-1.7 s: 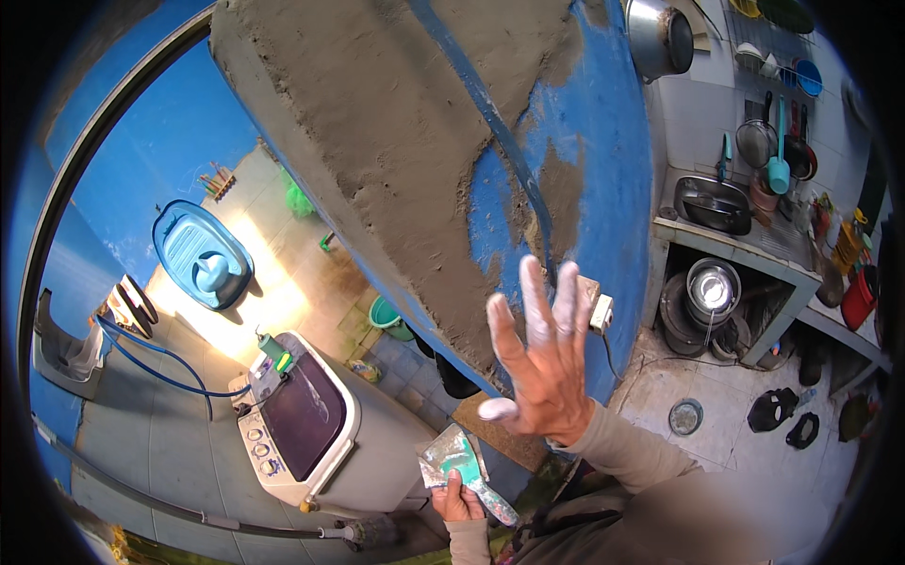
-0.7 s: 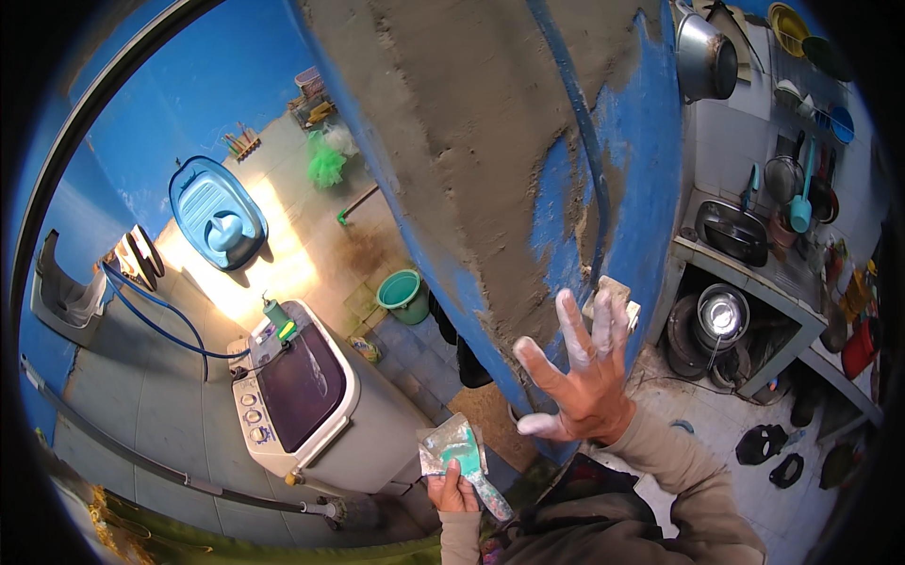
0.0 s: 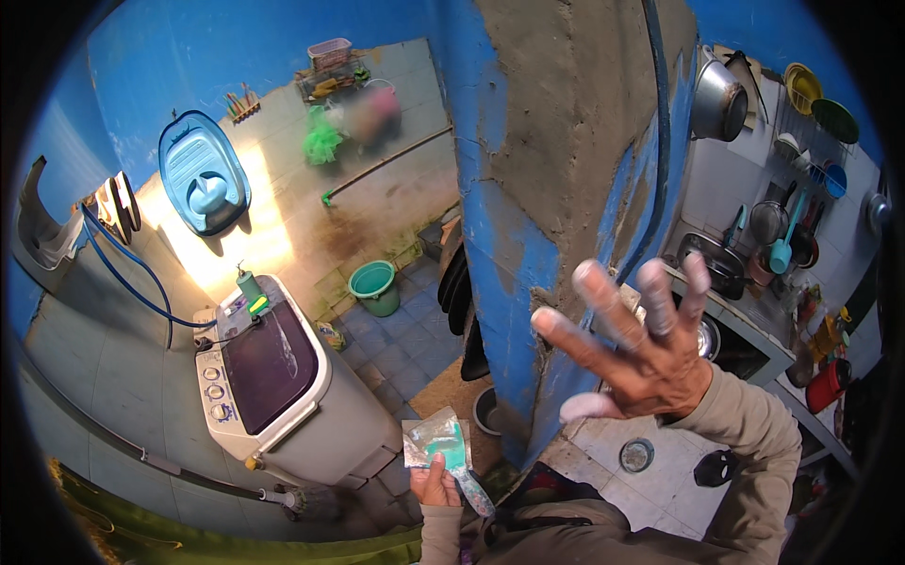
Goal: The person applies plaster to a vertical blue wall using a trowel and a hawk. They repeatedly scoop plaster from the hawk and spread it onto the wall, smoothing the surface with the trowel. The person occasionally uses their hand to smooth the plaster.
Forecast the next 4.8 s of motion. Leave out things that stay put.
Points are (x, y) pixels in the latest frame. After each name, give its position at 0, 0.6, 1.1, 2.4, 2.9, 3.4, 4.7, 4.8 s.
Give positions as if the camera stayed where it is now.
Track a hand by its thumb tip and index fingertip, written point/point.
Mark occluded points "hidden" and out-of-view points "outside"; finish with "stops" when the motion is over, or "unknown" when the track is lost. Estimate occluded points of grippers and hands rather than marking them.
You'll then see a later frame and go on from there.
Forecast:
right hand: (560, 421)/(541, 325) (576, 425)/(564, 332) (534, 415)/(562, 314) (524, 409)/(557, 311) (543, 346)/(586, 184) (539, 377)/(564, 245) (550, 225)/(582, 56) (539, 201)/(573, 26)

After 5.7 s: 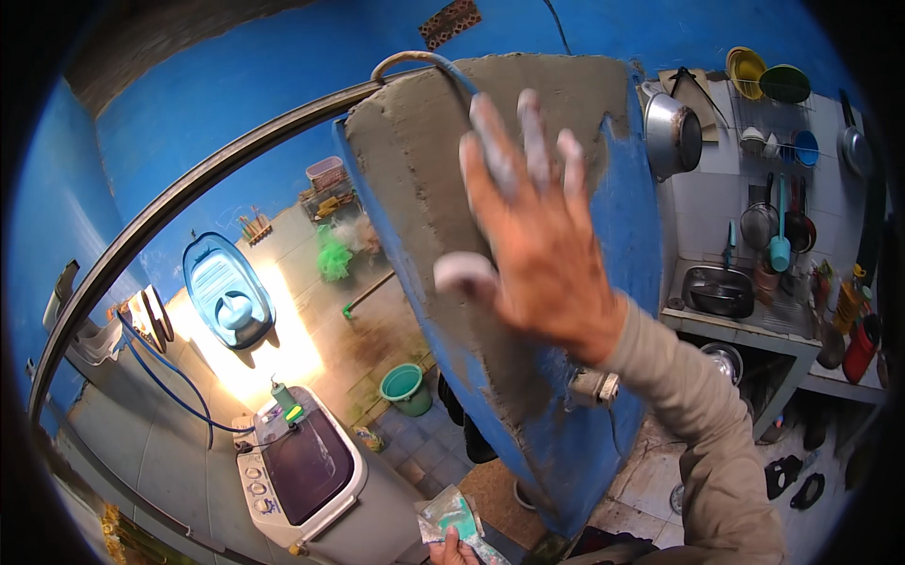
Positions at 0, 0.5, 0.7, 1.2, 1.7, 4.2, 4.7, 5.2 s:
plaster-stained teal scrapers with metal blades: (451, 518) (470, 531) (472, 545) (492, 558) outside hidden hidden hidden
left hand: (458, 538)/(446, 526) (482, 553)/(465, 545) outside/(481, 563) outside outside unknown
right hand: (429, 287)/(466, 144) (593, 226)/(590, 161) unknown

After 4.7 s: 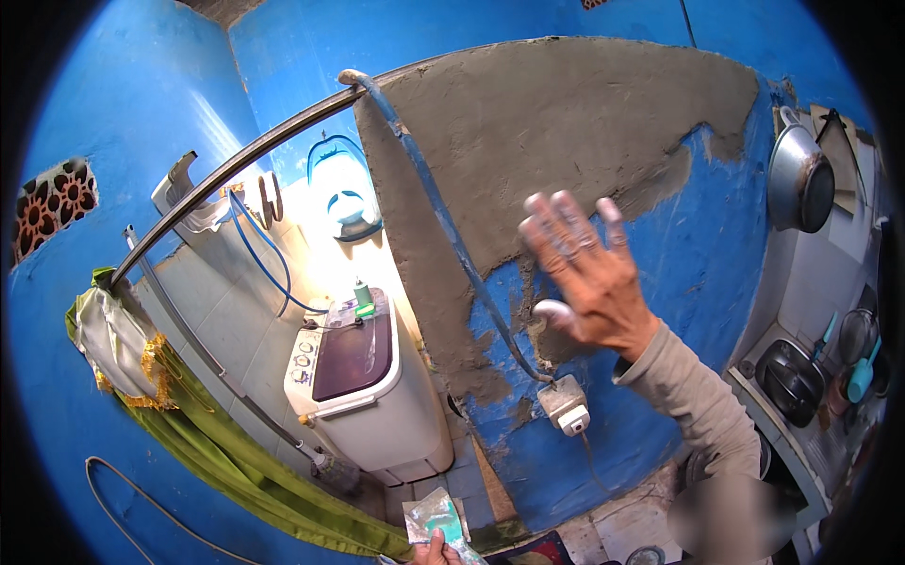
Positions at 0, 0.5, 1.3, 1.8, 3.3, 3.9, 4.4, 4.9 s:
right hand: (529, 296)/(532, 207) (594, 246)/(619, 160) (605, 238)/(624, 155) (603, 251)/(625, 176) (641, 202)/(666, 140) (645, 184)/(678, 134) (616, 243)/(639, 165) (570, 319)/(579, 233)

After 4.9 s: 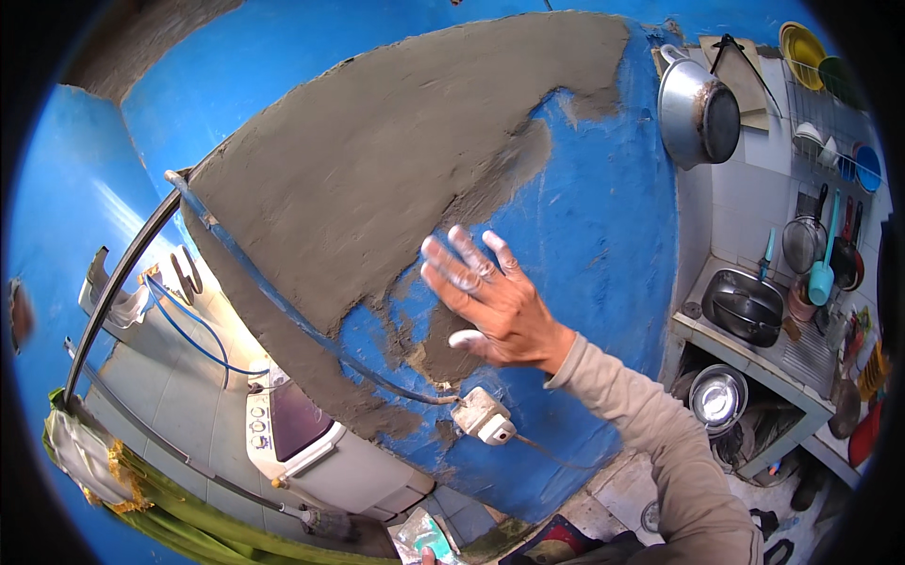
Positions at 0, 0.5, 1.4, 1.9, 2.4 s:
left hand: outside/(428, 554) (441, 560)/(424, 550) (451, 564)/(432, 555) outside/(431, 559) (430, 558)/(414, 547)
right hand: (451, 339)/(436, 250) (464, 302)/(463, 211) (477, 350)/(456, 278) (513, 380)/(502, 318) (518, 399)/(512, 349)

